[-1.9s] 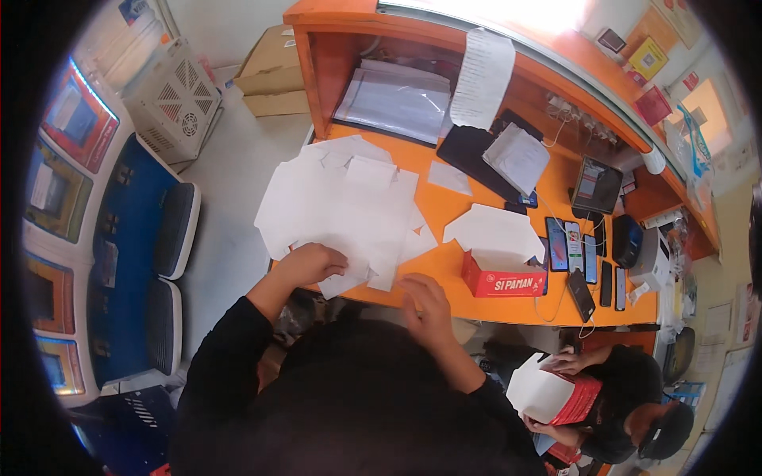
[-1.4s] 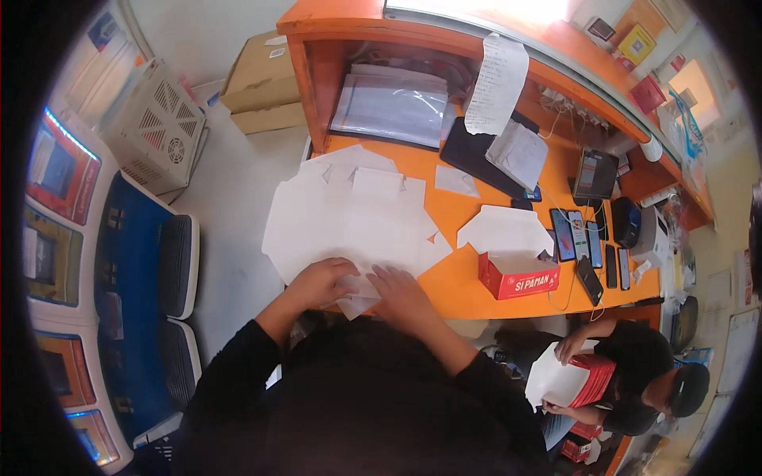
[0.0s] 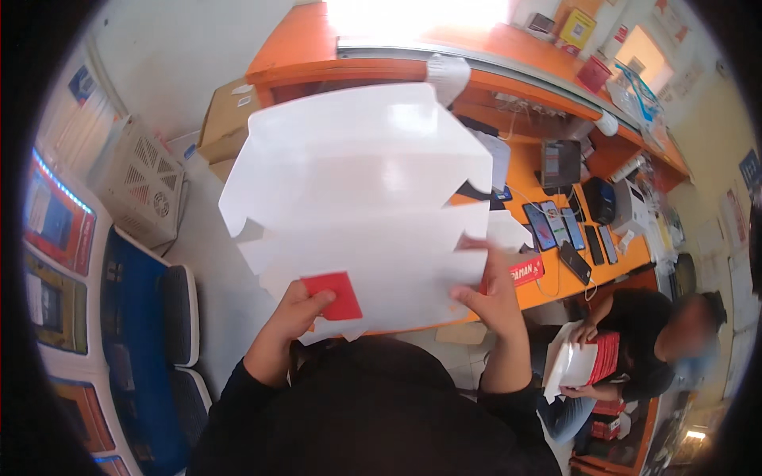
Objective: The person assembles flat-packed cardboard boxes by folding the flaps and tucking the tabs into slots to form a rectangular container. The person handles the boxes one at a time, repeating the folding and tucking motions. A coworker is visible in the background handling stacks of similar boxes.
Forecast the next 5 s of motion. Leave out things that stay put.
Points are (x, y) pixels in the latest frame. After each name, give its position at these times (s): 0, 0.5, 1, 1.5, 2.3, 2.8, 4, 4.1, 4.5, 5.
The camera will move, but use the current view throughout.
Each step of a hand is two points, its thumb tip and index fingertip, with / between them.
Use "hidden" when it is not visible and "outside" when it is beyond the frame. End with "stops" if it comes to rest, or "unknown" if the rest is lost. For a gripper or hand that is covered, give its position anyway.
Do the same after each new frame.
red and white cardboard box blank: (363, 214) (366, 231) (404, 240) (423, 242) (445, 240) (326, 232) stops
red and white cardboard box blank: hidden hidden hidden hidden hidden hidden (367, 292) (355, 285) (394, 289) (406, 295)
left hand: (330, 292)/(339, 283) (327, 292)/(323, 275) (332, 283)/(326, 261) (353, 285)/(347, 266) (365, 326)/(377, 320) (340, 318)/(336, 319) (349, 304)/(347, 298) (346, 297)/(345, 299) (361, 295)/(368, 301) (370, 342)/(375, 340)
right hand: (452, 287)/(463, 249) (412, 301)/(415, 271) (429, 317)/(417, 310) (442, 304)/(443, 301) (462, 331)/(458, 322) (383, 278)/(386, 264) (385, 309)/(382, 290) (415, 306)/(414, 285) (410, 297)/(416, 293) (487, 264)/(485, 245)

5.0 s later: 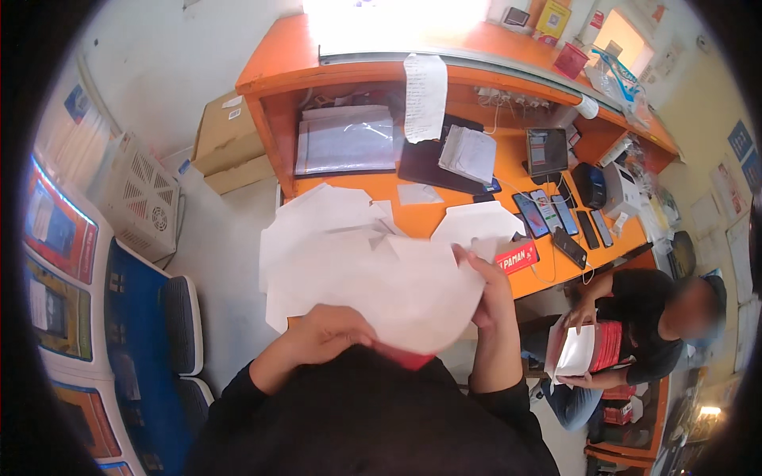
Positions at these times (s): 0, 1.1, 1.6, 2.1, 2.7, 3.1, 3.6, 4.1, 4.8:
red and white cardboard box blank: (399, 286) (426, 229) (401, 296) (403, 327) (401, 310) (384, 299) (386, 312) (385, 310) (382, 296)
left hand: (367, 333)/(372, 332) (395, 324)/(404, 314) (396, 351)/(402, 352) (399, 357)/(399, 364) (400, 352)/(387, 356) (407, 354)/(416, 338) (410, 356)/(423, 337) (405, 342)/(418, 324) (397, 330)/(399, 306)
right hand: (476, 250)/(475, 234) (435, 309)/(443, 278) (428, 335)/(426, 333) (423, 345)/(421, 344) (440, 333)/(447, 311) (416, 336)/(427, 293) (424, 340)/(412, 323) (428, 326)/(417, 303) (416, 324)/(438, 281)

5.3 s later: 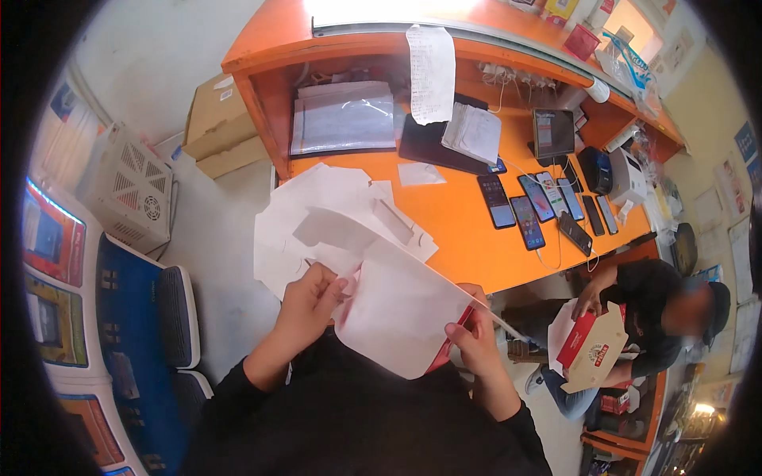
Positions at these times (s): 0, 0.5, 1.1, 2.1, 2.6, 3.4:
red and white cardboard box blank: (399, 303) (400, 325) (406, 337) (402, 313) (397, 298) (402, 278)
left hand: (341, 284)/(336, 289) (351, 300)/(347, 287) (363, 311)/(354, 313) (341, 287)/(349, 272) (335, 370)/(334, 279) (363, 354)/(322, 255)
right hand: (445, 327)/(451, 293) (424, 334)/(445, 301) (443, 321)/(458, 299) (455, 319)/(453, 293) (423, 380)/(460, 301) (442, 369)/(471, 289)

